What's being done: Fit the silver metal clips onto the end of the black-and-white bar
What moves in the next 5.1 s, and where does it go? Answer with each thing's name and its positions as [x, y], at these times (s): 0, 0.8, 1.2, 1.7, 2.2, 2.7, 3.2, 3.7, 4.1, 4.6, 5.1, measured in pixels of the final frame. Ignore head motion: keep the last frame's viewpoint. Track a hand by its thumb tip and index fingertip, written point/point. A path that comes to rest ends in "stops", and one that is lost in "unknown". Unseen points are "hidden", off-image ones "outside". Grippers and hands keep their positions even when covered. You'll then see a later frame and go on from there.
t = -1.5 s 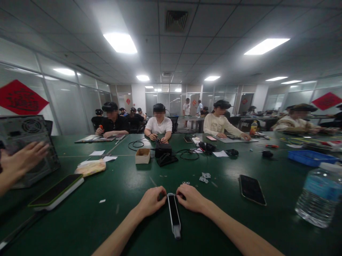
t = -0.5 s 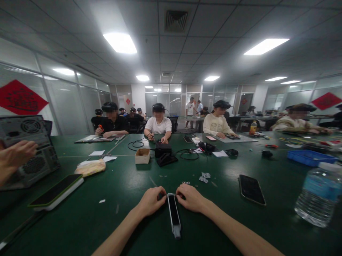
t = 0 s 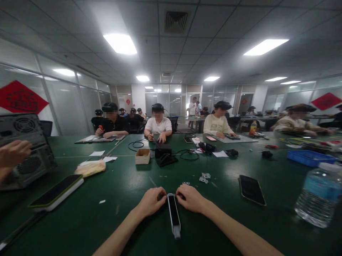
left hand: [166, 197]/[166, 197] [167, 196]/[166, 198] [166, 196]/[167, 197] [167, 197]/[167, 197] [167, 197]/[167, 197] [166, 198]/[167, 197] [166, 198]/[167, 197] [166, 198]/[167, 197] [165, 192]/[165, 187] [169, 196]/[170, 197] [169, 198]/[170, 197]
right hand: [178, 197]/[178, 198] [186, 188]/[186, 188] [200, 180]/[200, 182] [187, 184]/[184, 183] [191, 184]/[188, 184] [189, 183]/[190, 185] [189, 184]/[190, 185] [189, 183]/[190, 184] [187, 182]/[186, 183] [173, 195]/[171, 198] [173, 194]/[172, 198]

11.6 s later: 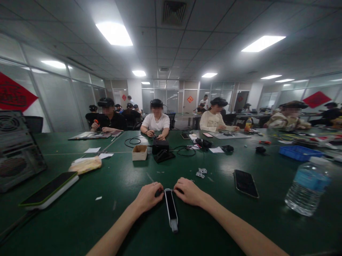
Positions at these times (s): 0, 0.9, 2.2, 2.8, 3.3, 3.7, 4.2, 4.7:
right hand: [176, 190]/[175, 190] [186, 179]/[185, 177] [188, 183]/[187, 185] [186, 182]/[187, 183] [187, 183]/[188, 186] [187, 184]/[186, 185] [187, 189]/[186, 191] [187, 192]/[188, 194]

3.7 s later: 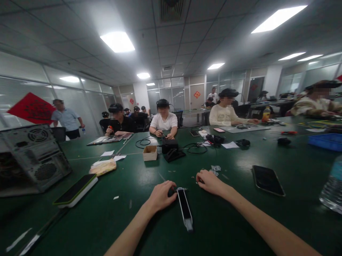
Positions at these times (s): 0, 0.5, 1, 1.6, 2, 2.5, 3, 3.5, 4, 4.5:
left hand: [177, 194]/[176, 189] [176, 195]/[177, 190] [176, 195]/[177, 189] [172, 189]/[175, 185] [179, 191]/[180, 191] [170, 192]/[170, 192] [172, 193]/[171, 194] [172, 195]/[172, 194] [172, 194]/[174, 192] [172, 192]/[174, 191]
right hand: [199, 183]/[199, 183] [200, 187]/[199, 189] [200, 191]/[202, 193] [191, 185]/[189, 186] [185, 189]/[183, 192] [189, 187]/[186, 187] [188, 190]/[186, 191] stops

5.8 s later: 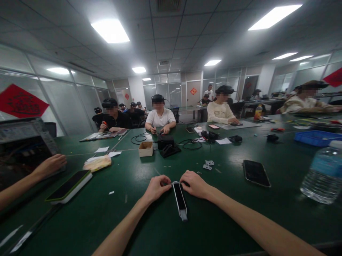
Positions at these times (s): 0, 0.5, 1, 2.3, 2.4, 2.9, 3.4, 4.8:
right hand: [183, 184]/[181, 185] [183, 183]/[180, 184] [183, 184]/[180, 185] [182, 184]/[180, 184] [182, 185]/[180, 183] [182, 185]/[181, 184] [182, 184]/[181, 183] [207, 168]/[209, 165]

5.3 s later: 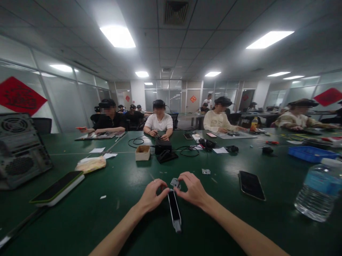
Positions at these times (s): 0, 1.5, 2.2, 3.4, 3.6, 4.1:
silver metal clip: [175, 183] [161, 196] [162, 197] hidden hidden hidden
silver metal clip: [206, 171] [206, 171] [206, 171] [190, 174] [178, 187] [178, 192]
left hand: [168, 188]/[166, 189] [160, 189]/[163, 191] [162, 190]/[163, 190] [163, 195]/[163, 195] stops
right hand: [177, 187]/[179, 182] [178, 192]/[177, 192] [178, 192]/[177, 193] [194, 175]/[194, 174] [183, 187]/[183, 187] [181, 196]/[180, 195]

